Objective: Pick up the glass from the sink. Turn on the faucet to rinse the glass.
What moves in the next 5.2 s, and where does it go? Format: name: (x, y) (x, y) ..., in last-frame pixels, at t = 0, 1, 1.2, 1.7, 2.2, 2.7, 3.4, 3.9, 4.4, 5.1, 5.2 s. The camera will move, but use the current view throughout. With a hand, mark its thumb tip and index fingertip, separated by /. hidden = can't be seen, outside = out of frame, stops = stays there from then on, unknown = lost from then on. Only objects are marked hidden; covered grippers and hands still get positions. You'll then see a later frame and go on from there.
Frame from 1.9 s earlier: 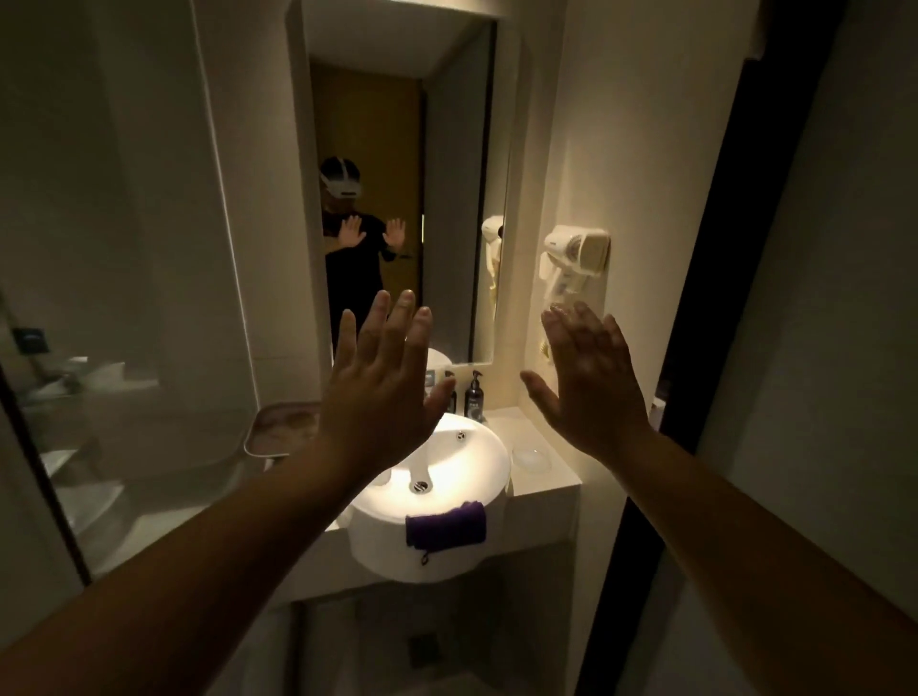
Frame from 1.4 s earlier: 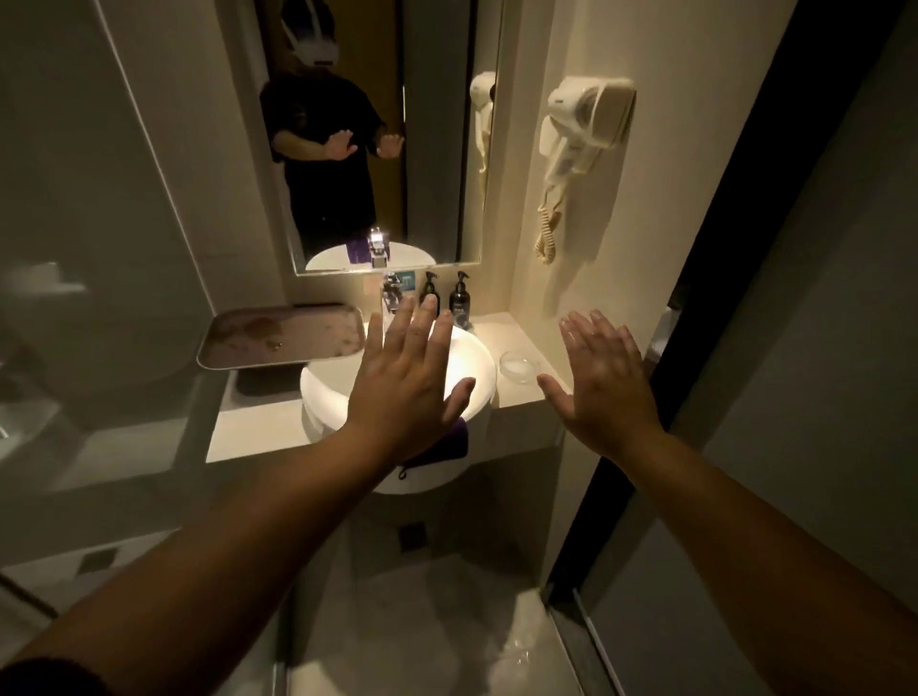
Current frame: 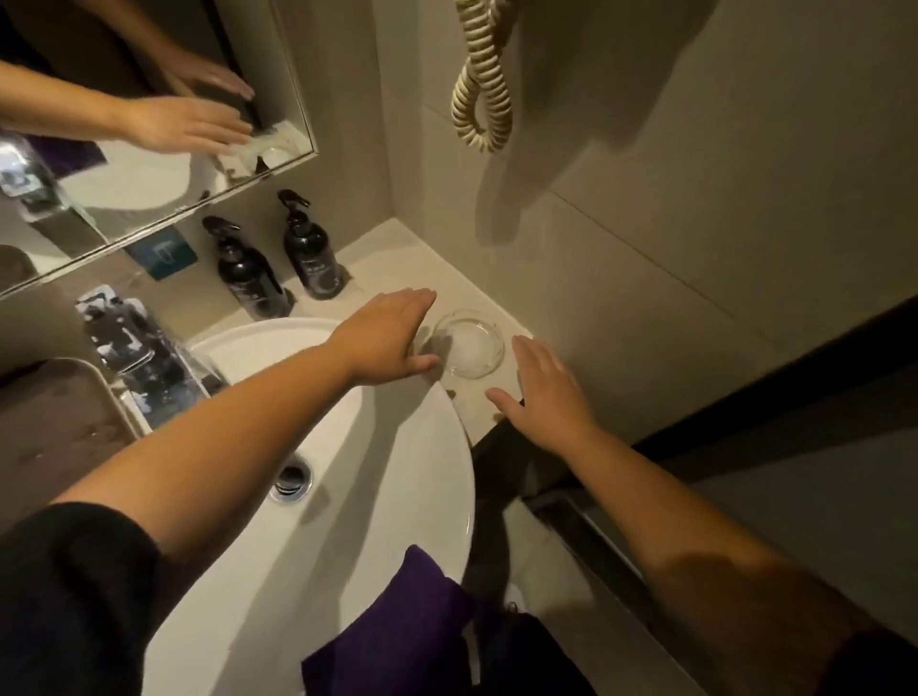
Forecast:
clear round glass dish: (468, 344) (470, 322) (466, 303) (365, 422) (262, 492) (265, 471) (262, 452) (255, 452) (287, 481) (262, 462) (268, 464)
chrome faucet lever: (118, 333) (118, 333) (118, 333) (118, 333) (118, 333) (115, 344) (101, 336) (107, 317) stops
left hand: (440, 362)/(429, 294) (443, 343)/(455, 291) (436, 332)/(439, 264) (316, 409)/(331, 397) (188, 509)/(219, 485) (204, 481)/(224, 463) (197, 464)/(224, 444) (199, 464)/(224, 449) (241, 471)/(250, 503) (213, 481)/(241, 486) (220, 487)/(239, 478)
right hand: (489, 386)/(517, 332) (473, 357)/(502, 299) (475, 341)/(493, 270) (404, 454)/(364, 367) (162, 379)/(95, 315) (100, 355)/(120, 345) (132, 331)/(100, 347) (166, 341)/(150, 301) (299, 451)/(310, 465) (273, 436)/(262, 449) (281, 434)/(269, 447)

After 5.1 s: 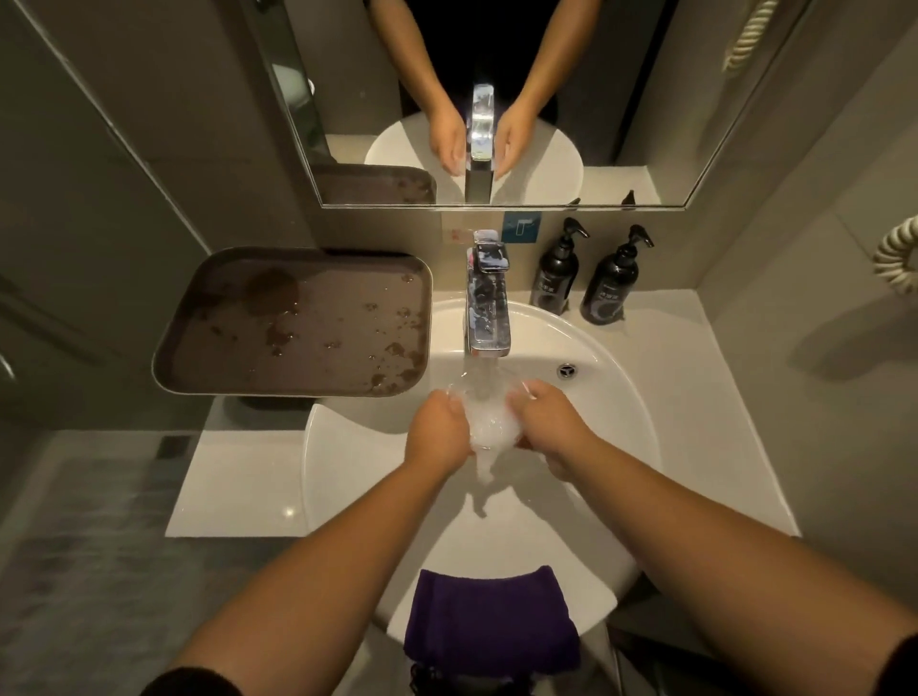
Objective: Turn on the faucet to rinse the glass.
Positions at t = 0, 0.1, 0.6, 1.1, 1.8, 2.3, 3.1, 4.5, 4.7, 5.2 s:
clear round glass dish: (489, 410) (492, 415) (490, 415) (490, 413) (488, 440) (485, 433) (493, 415) (501, 434) (494, 429) (480, 428)
left hand: (453, 398)/(462, 415) (456, 406)/(465, 409) (451, 406)/(466, 413) (454, 399)/(462, 410) (462, 415)/(471, 427) (466, 400)/(462, 424) (463, 382)/(462, 402) (476, 385)/(479, 415) (465, 385)/(473, 411) (454, 380)/(454, 399)
right hand: (509, 399)/(495, 401) (516, 401)/(501, 404) (516, 394)/(503, 400) (511, 395)/(499, 401) (505, 424)/(485, 431) (492, 412)/(485, 426) (510, 379)/(488, 401) (504, 384)/(509, 401) (498, 382)/(501, 397) (484, 386)/(482, 393)

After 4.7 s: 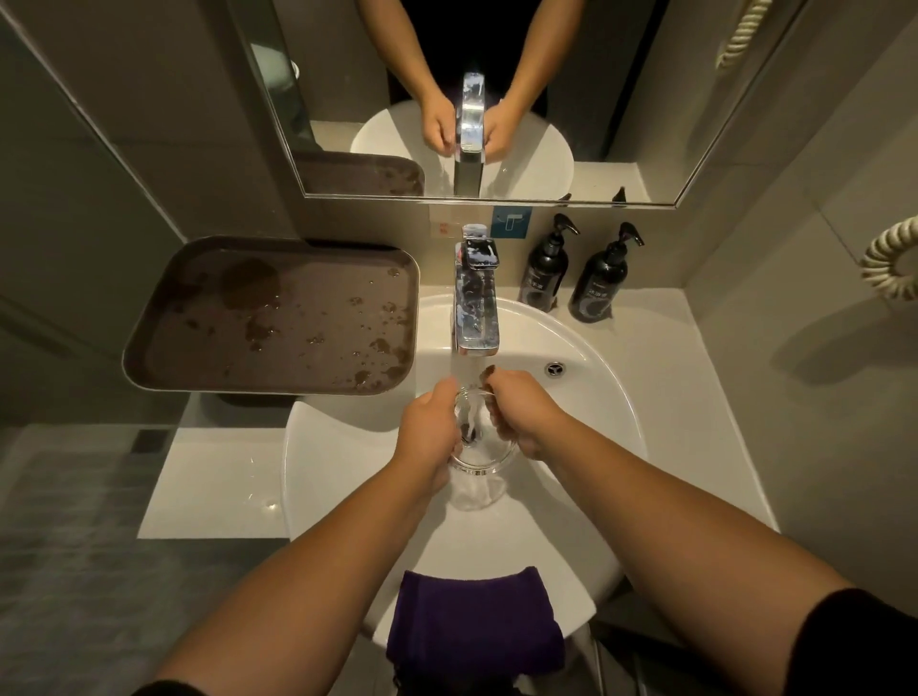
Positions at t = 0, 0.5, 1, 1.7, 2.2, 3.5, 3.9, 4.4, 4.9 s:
clear round glass dish: (480, 429) (466, 428) (466, 429) (471, 413) (468, 411) (475, 414) (473, 415) (467, 422) (455, 414)
left hand: (452, 384)/(459, 410) (440, 378)/(441, 398) (445, 368)/(447, 399) (442, 374)/(444, 392) (415, 353)/(449, 383) (471, 392)/(470, 401) (432, 369)/(463, 391) (421, 374)/(456, 398) (412, 368)/(433, 401)
right hand: (486, 381)/(489, 397) (472, 384)/(469, 392) (474, 382)/(466, 388) (472, 372)/(470, 377) (471, 361)/(469, 367) (489, 375)/(484, 393) (510, 312)/(515, 294) (470, 299)/(465, 257) (531, 344)/(522, 325)

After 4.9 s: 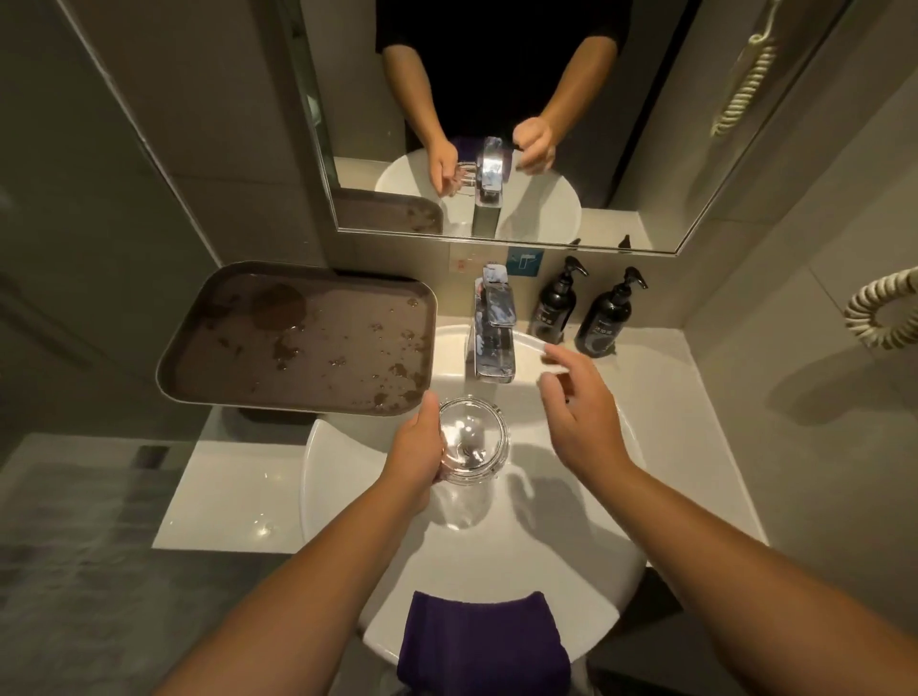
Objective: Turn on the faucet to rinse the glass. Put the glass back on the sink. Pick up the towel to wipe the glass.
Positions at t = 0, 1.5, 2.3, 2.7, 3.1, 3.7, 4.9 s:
clear round glass dish: (469, 438) (469, 484) (222, 491) (217, 484) (227, 488) (224, 487) (217, 487)
left hand: (431, 392)/(448, 424) (428, 465)/(432, 481) (156, 504)/(154, 489) (161, 484)/(166, 484) (174, 488)/(177, 493) (177, 488)/(166, 491) outside/(472, 635)
right hand: (544, 374)/(536, 356) (500, 464)/(491, 445) (239, 462)/(249, 452) (250, 460)/(250, 446) (253, 471)/(256, 454) (229, 457)/(260, 439) outside/(471, 636)

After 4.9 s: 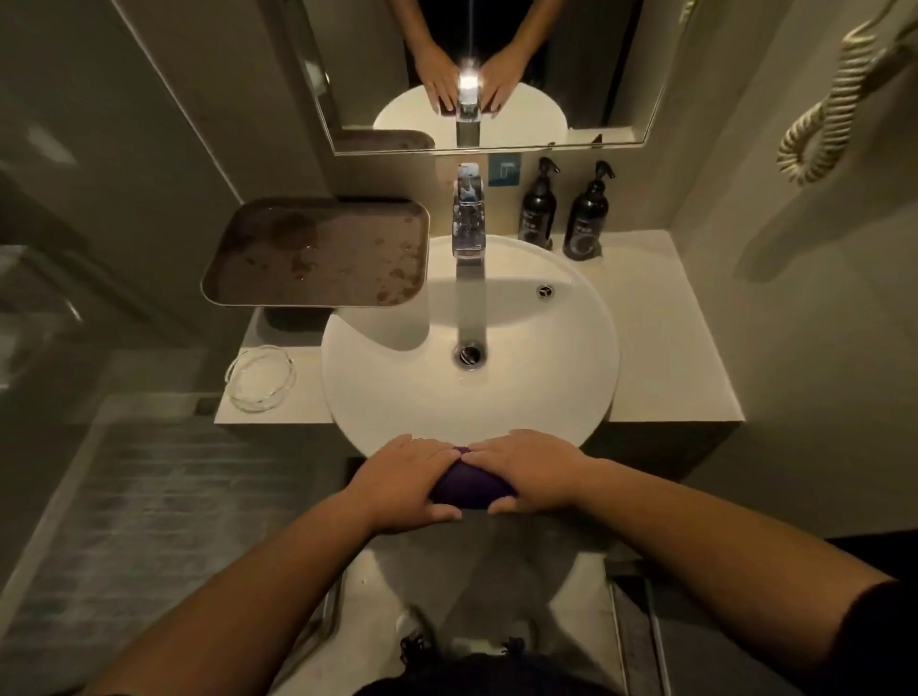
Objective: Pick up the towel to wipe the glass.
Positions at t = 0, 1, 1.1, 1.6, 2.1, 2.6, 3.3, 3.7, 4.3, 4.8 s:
purple towel: (469, 482) (350, 398) (329, 377) (296, 382) (296, 394) (300, 401) (306, 400) (308, 398) stops
left hand: (469, 513)/(463, 461) (254, 405)/(266, 396) (225, 401)/(236, 401) (212, 399)/(222, 401) (229, 367)/(232, 381) (230, 386)/(234, 399) (238, 382)/(241, 395) (238, 373)/(237, 385) (239, 370)/(236, 374) (240, 357)/(235, 366)
right hand: (480, 512)/(462, 461) (316, 382)/(289, 376) (292, 359)/(257, 353) (249, 353)/(243, 353) (254, 386)/(254, 378) (259, 392)/(262, 384) (266, 387)/(268, 382) (269, 382)/(269, 378) (274, 376)/(272, 374) (277, 374)/(275, 372)

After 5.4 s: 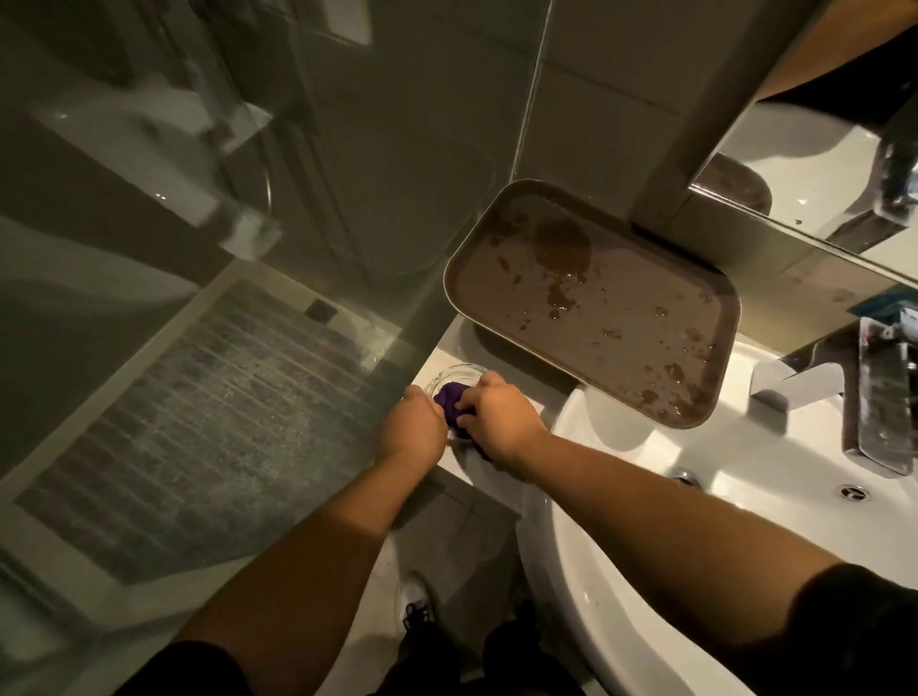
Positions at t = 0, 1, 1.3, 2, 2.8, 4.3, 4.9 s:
clear round glass dish: (459, 403) (462, 397) (464, 394) (462, 392) (452, 389) (449, 418) (540, 424)
purple towel: (455, 406) (457, 404) (459, 401) (458, 399) (446, 391) (609, 461) (654, 411)
left hand: (424, 399)/(413, 402) (431, 371)/(419, 382) (430, 372)/(422, 372) (436, 365)/(423, 372) (420, 390)/(422, 395) (413, 415)/(421, 420) (481, 354)/(488, 391)
right hand: (460, 416)/(454, 406) (473, 413)/(464, 402) (479, 407)/(470, 396) (480, 406)/(471, 395) (451, 400)/(446, 392) (597, 444)/(603, 435) (646, 336)/(603, 309)

